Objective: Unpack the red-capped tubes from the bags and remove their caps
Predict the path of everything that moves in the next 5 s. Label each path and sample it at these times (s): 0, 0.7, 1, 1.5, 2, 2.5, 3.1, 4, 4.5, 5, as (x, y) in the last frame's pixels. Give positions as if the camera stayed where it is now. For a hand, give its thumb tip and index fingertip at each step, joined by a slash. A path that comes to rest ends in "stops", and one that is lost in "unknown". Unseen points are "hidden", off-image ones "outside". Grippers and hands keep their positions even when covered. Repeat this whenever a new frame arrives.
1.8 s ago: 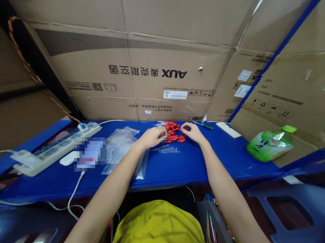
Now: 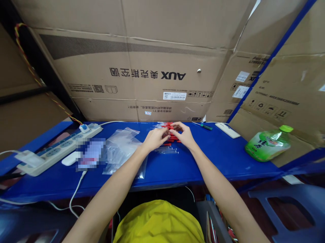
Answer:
clear tube: hidden (164, 129) (165, 127) (168, 125) (167, 124) (168, 125) (191, 121) (164, 143) (165, 143) hidden
red tube cap: hidden hidden hidden (163, 124) (163, 124) (162, 124) (124, 110) (153, 120) (162, 127) hidden
left hand: (169, 136)/(170, 135) (167, 129)/(165, 131) (166, 127)/(164, 132) (164, 125)/(163, 130) (164, 124)/(163, 127) (163, 123)/(163, 126) (126, 112)/(133, 112) (157, 120)/(154, 125) (166, 128)/(163, 129) (170, 135)/(170, 132)
right hand: (170, 130)/(170, 127) (169, 131)/(167, 133) (170, 131)/(167, 133) (169, 129)/(167, 131) (170, 128)/(167, 130) (170, 127)/(167, 128) (190, 121)/(185, 123) (163, 144)/(164, 143) (164, 142)/(165, 140) (176, 129)/(176, 130)

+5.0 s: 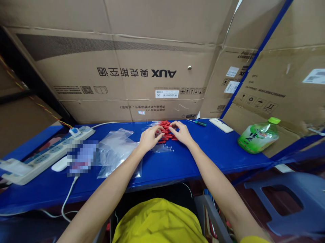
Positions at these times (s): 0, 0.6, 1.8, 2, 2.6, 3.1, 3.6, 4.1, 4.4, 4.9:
left hand: (164, 134)/(163, 131) (164, 141)/(165, 140) (160, 128)/(161, 127) (159, 127)/(159, 128) (157, 123)/(157, 126) (156, 121)/(157, 124) (155, 120)/(156, 123) (155, 118)/(155, 121) (160, 126)/(162, 124) (160, 132)/(160, 133)
right hand: (170, 128)/(170, 128) (179, 131)/(179, 132) (164, 130)/(163, 130) (164, 130)/(163, 132) (164, 128)/(163, 130) (164, 127)/(163, 130) (163, 127)/(161, 128) (162, 126)/(160, 127) (165, 127)/(164, 128) (164, 131)/(162, 132)

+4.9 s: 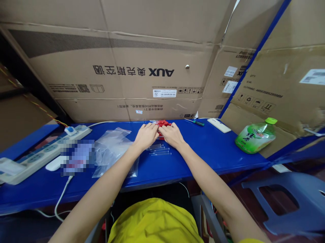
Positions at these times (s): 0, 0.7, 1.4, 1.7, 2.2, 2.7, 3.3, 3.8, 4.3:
clear tube: (159, 128) (160, 126) (164, 126) (175, 120) (156, 135) (156, 143) hidden hidden hidden
red tube cap: hidden hidden (160, 125) (142, 122) (147, 123) (149, 127) hidden hidden hidden
left hand: (157, 132)/(157, 133) (155, 133)/(158, 133) (162, 130)/(160, 130) (147, 121)/(144, 123) (148, 123)/(150, 122) (151, 126)/(150, 125) (160, 131)/(159, 133) (158, 137)/(158, 136) (159, 132)/(161, 130)
right hand: (161, 131)/(159, 131) (161, 130)/(161, 131) (162, 129)/(164, 130) (175, 121)/(173, 123) (157, 134)/(155, 134) (153, 144)/(154, 143) (161, 131)/(161, 131) (175, 130)/(175, 131) (166, 129)/(165, 126)

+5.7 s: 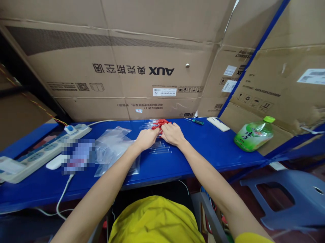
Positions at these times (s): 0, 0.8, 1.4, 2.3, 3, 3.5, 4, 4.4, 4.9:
clear tube: (158, 130) (153, 126) (157, 140) hidden hidden hidden hidden hidden hidden
clear tube: hidden hidden hidden hidden (157, 131) (158, 132) (159, 133) (140, 123) (158, 141)
left hand: (158, 133)/(157, 134) (155, 130)/(154, 132) (158, 139)/(158, 141) (156, 135)/(157, 136) (159, 133)/(160, 133) (160, 135)/(160, 136) (158, 136)/(159, 136) (142, 126)/(141, 128) (160, 140)/(159, 142)
right hand: (162, 133)/(163, 131) (176, 125)/(173, 125) (172, 129)/(171, 129) (167, 136)/(167, 135) (165, 132)/(164, 131) (163, 133)/(164, 133) (163, 135)/(163, 134) (188, 122)/(187, 124) (172, 129)/(172, 128)

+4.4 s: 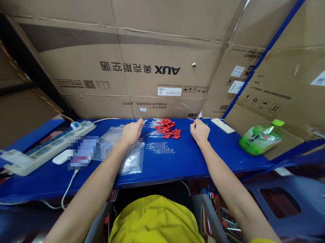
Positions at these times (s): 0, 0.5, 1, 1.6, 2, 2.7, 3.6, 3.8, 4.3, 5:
clear tube: (144, 122) (161, 140) (161, 140) hidden hidden hidden hidden hidden hidden hidden
clear tube: hidden hidden hidden (160, 137) (160, 136) (161, 132) (150, 126) (153, 125) (161, 140) (160, 139)
left hand: (146, 124)/(145, 126) (164, 139)/(163, 141) (164, 138)/(163, 140) (158, 137)/(159, 136) (160, 137)/(160, 136) (162, 135)/(162, 137) (151, 129)/(151, 132) (154, 128)/(155, 130) (163, 140)/(162, 141) (155, 131)/(154, 130)
right hand: (192, 122)/(191, 124) (176, 129)/(176, 127) (176, 130)/(175, 130) (169, 135)/(170, 133) (166, 137)/(167, 136) (165, 134)/(166, 133) (190, 122)/(189, 124) (186, 122)/(184, 123) (176, 128)/(176, 128) (179, 127)/(179, 130)

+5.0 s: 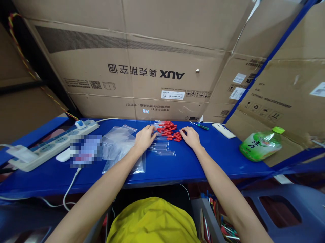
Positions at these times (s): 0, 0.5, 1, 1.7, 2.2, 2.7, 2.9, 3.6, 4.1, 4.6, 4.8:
left hand: (157, 133)/(156, 132) (155, 134)/(155, 135) (152, 129)/(153, 131) (154, 124)/(152, 130) (162, 131)/(161, 132) (166, 137)/(164, 138) (166, 138)/(165, 139) (164, 136)/(162, 137) (162, 139)/(162, 140) stops
right hand: (181, 130)/(181, 133) (181, 129)/(180, 132) (173, 132)/(173, 129) (171, 133)/(171, 129) (170, 133)/(170, 132) (168, 136)/(169, 136) (169, 137)/(169, 137) (181, 128)/(178, 127) (178, 131)/(177, 130) (173, 134)/(172, 134) (172, 135)/(172, 134)

